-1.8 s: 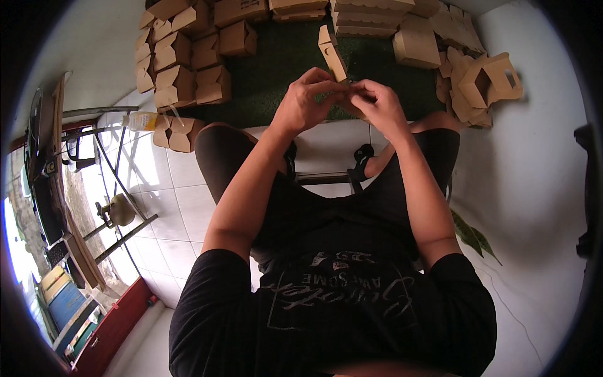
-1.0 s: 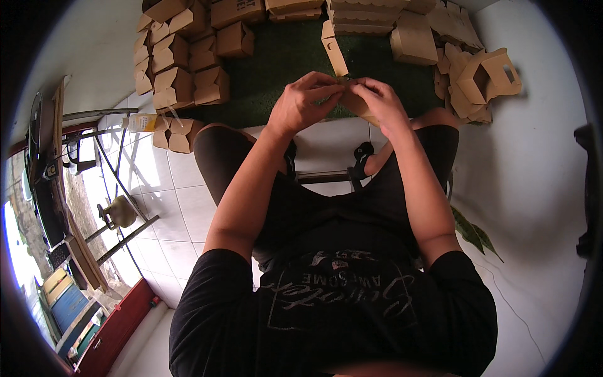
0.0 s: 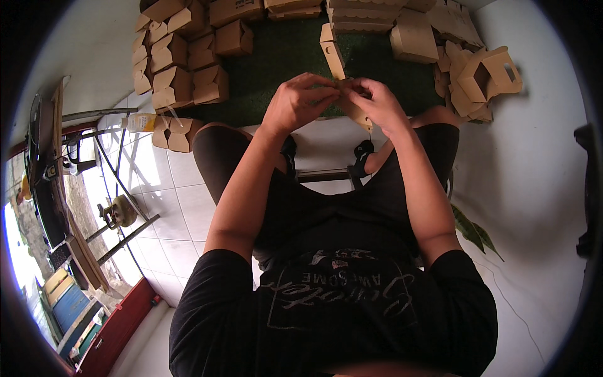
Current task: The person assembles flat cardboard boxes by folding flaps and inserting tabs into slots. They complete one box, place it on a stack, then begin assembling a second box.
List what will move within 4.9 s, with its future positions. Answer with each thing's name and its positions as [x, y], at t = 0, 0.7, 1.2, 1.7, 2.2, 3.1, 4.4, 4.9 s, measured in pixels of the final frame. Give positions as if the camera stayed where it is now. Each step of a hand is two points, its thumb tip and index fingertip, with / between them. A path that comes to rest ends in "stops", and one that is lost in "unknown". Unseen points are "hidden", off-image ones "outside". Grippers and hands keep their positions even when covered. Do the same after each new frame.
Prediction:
left hand: [331, 99]/[338, 93] [334, 94]/[335, 87] [333, 95]/[335, 86] [334, 93]/[333, 84] [332, 90]/[329, 81] [336, 94]/[332, 82] [336, 97]/[333, 91] [329, 94]/[329, 85]

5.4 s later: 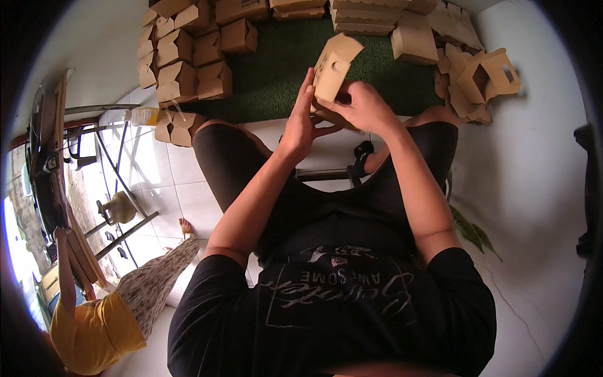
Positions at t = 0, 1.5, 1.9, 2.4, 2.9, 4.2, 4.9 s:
brown cardboard box blank: [333, 87] [312, 102] [309, 107] [304, 107] [299, 91] [300, 89] [304, 88]
left hand: [309, 84]/[312, 72] [306, 118]/[301, 102] [308, 119]/[303, 104] [311, 121]/[306, 110] [299, 100]/[294, 94] [308, 96]/[298, 93] [308, 91]/[304, 84]
right hand: [319, 103]/[321, 92] [317, 108]/[317, 101] [315, 105]/[312, 103] [313, 112]/[314, 95] [339, 85]/[341, 73] [335, 83]/[336, 75] [327, 90]/[323, 81]

